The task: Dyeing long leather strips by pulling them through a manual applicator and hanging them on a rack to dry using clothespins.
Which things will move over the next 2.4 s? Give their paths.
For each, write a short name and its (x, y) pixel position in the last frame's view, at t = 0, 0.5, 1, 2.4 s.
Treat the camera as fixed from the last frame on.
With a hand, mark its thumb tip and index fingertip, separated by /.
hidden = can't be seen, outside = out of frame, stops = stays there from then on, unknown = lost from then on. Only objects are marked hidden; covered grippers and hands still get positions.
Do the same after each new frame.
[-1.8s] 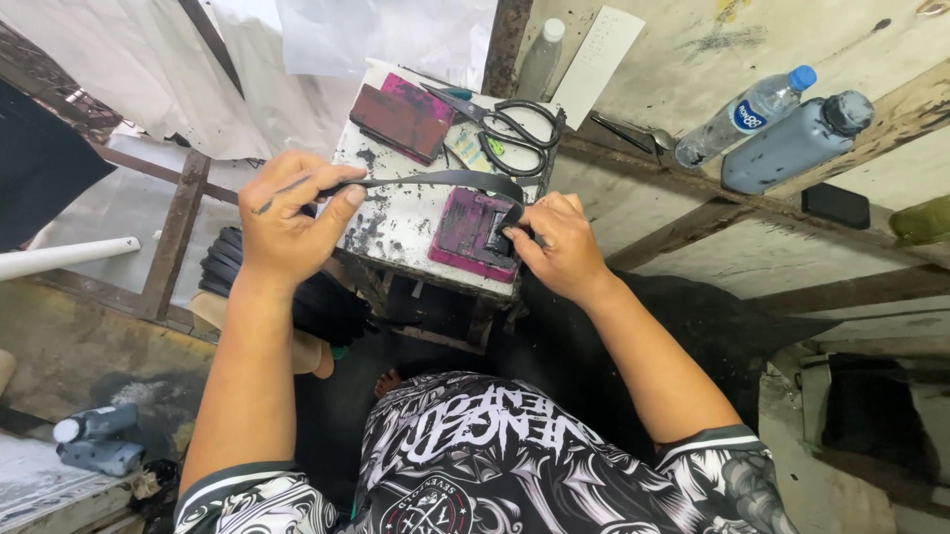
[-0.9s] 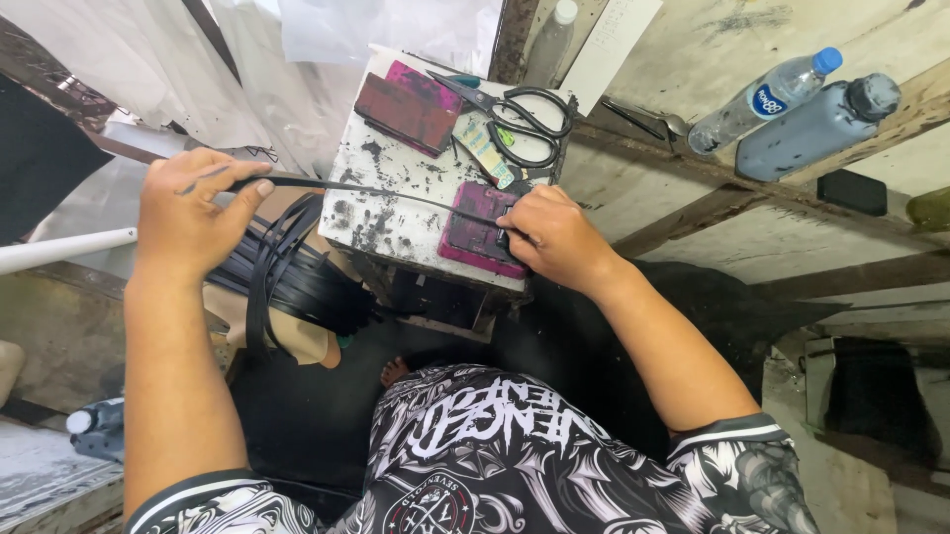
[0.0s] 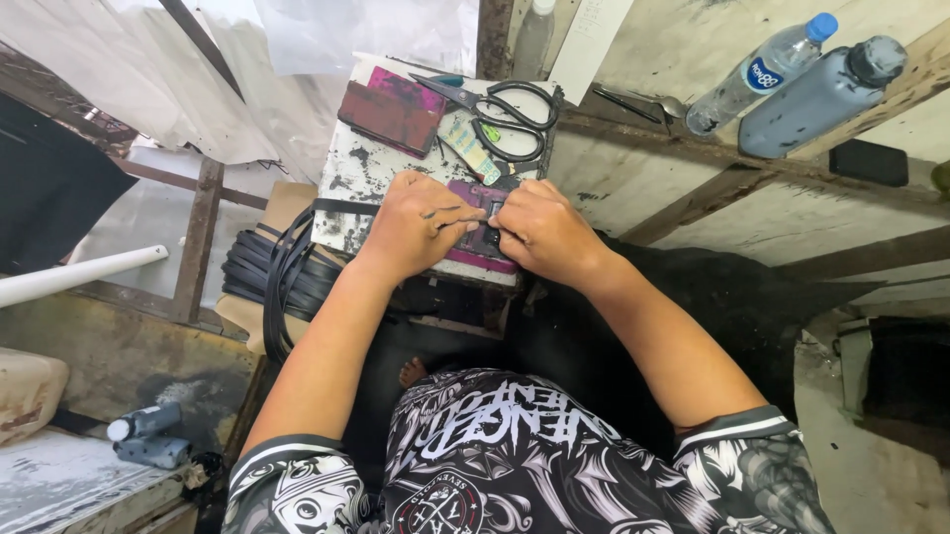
long black leather strip: (319, 206) (340, 203) (351, 203) (604, 266)
right hand: (500, 225)/(507, 232) (543, 227)/(550, 241) (597, 237)/(604, 255) (794, 326)/(792, 327)

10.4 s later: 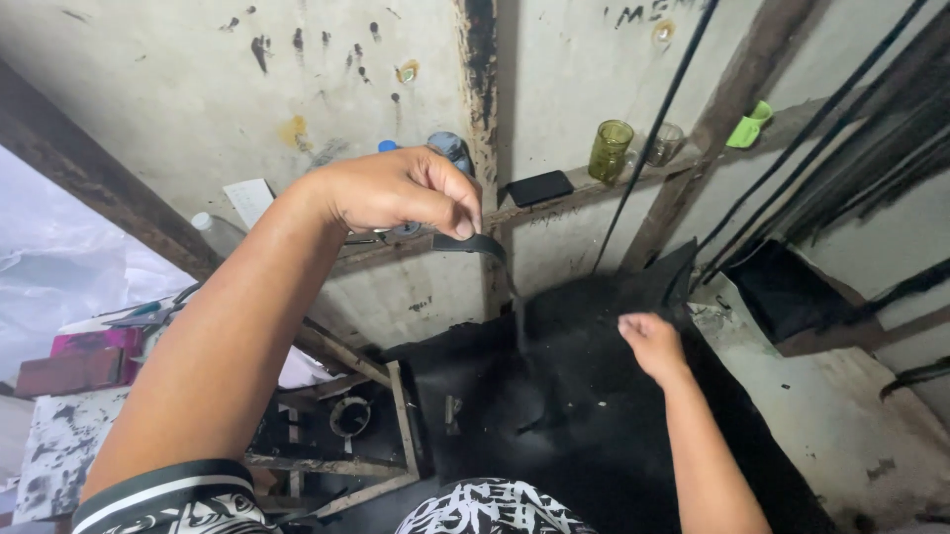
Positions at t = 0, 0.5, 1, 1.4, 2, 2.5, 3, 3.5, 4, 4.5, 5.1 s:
long black leather strip: (520, 326) (516, 338) (526, 331) (572, 331) (576, 359) (563, 399) (773, 406) outside outside outside outside
left hand: (467, 235)/(490, 227) (534, 260)/(552, 262) (352, 180)/(339, 116) (60, 147)/outside (89, 200)/(52, 177) unknown
right hand: (621, 327)/(622, 321) (559, 282)/(550, 284) (546, 277)/(545, 266) (598, 270)/(593, 264) (652, 288)/(673, 268) (684, 269)/(704, 251) (945, 278)/outside outside outside outside outside

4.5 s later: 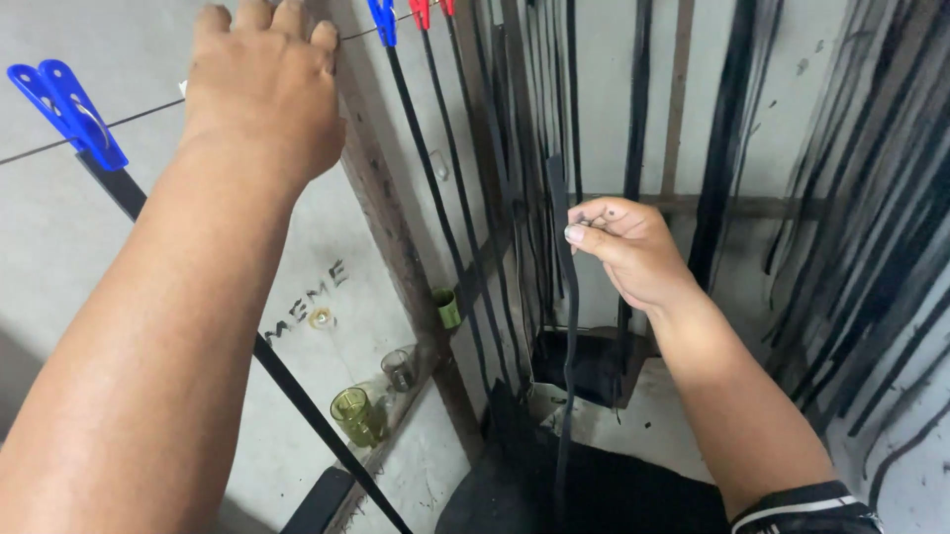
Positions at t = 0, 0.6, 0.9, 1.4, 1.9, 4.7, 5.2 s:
long black leather strip: (570, 356) (546, 247) (515, 251) (457, 254) (434, 244) stops
red clothespin: (299, 76) (303, 66) (292, 23) (309, 51) (313, 55) hidden hidden
left hand: (316, 90)/(320, 52) (335, 75)/(291, 43) (327, 38)/(289, 28) (301, 3)/(288, 36) (300, 6)/(296, 39) unknown
right hand: (571, 234)/(568, 217) (508, 202)/(505, 194) (452, 201)/(445, 192) (385, 176)/(379, 163) (362, 147)/(357, 137) (460, 314)/(437, 304) (474, 319)/(452, 301)

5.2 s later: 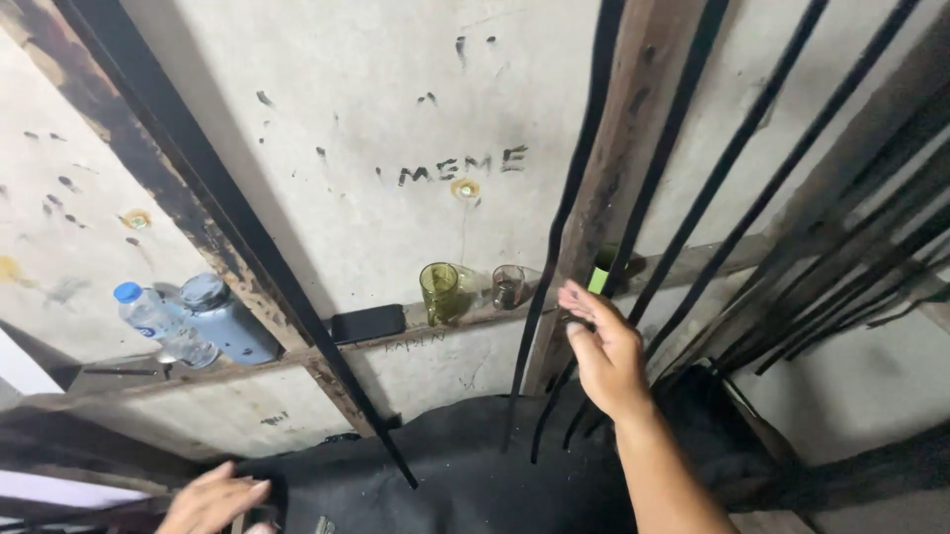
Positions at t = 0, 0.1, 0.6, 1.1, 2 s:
left hand: (252, 514)/(267, 490) (282, 513)/(283, 485) outside outside outside
right hand: (572, 325)/(570, 285) (587, 326)/(590, 293) (438, 492)/(431, 487) outside outside

